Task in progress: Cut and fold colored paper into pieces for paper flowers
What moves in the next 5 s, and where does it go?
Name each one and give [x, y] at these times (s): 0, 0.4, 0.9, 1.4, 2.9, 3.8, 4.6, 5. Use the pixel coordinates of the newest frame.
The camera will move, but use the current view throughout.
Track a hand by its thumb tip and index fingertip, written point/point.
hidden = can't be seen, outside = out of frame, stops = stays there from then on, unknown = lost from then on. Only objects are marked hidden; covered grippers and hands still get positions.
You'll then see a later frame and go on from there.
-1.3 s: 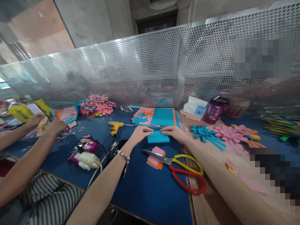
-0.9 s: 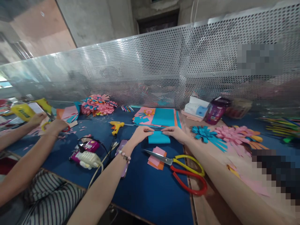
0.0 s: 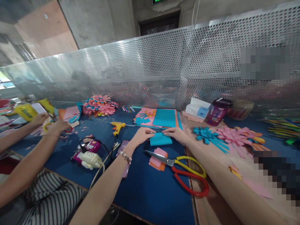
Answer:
small blue paper sheet: [161, 139] [161, 139] [161, 138] [160, 137] [159, 127] [159, 128] stops
left hand: [155, 135]/[156, 132] [155, 135]/[156, 134] [155, 133]/[157, 132] [155, 133]/[157, 131] [152, 124]/[152, 126] [151, 126]/[151, 127] stops
right hand: [165, 133]/[162, 132] [164, 133]/[162, 132] [162, 131]/[162, 131] [161, 130]/[162, 131] [156, 127]/[156, 125] [156, 131]/[156, 130] [157, 135]/[156, 133] [159, 131]/[160, 133]

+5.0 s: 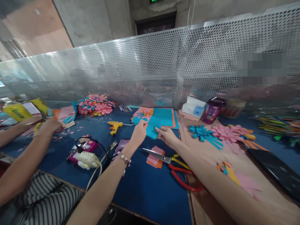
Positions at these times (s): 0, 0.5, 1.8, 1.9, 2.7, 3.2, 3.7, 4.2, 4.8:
right hand: [156, 130]/[157, 131] [158, 127]/[161, 131] [163, 123]/[166, 128] [162, 123]/[164, 128] [153, 133]/[152, 135] [152, 134]/[153, 135] [152, 135]/[153, 136] [154, 131]/[155, 135] [158, 127]/[157, 131]

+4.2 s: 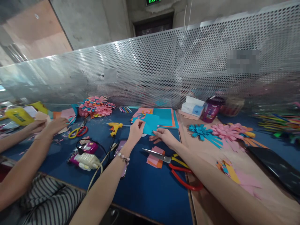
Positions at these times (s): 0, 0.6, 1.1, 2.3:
left hand: [145, 123]/[144, 124] [148, 124]/[147, 127] [151, 127]/[147, 131] [147, 129]/[145, 129]
right hand: [153, 131]/[154, 135] [157, 127]/[156, 131] [160, 125]/[160, 128] [164, 128]/[166, 122]

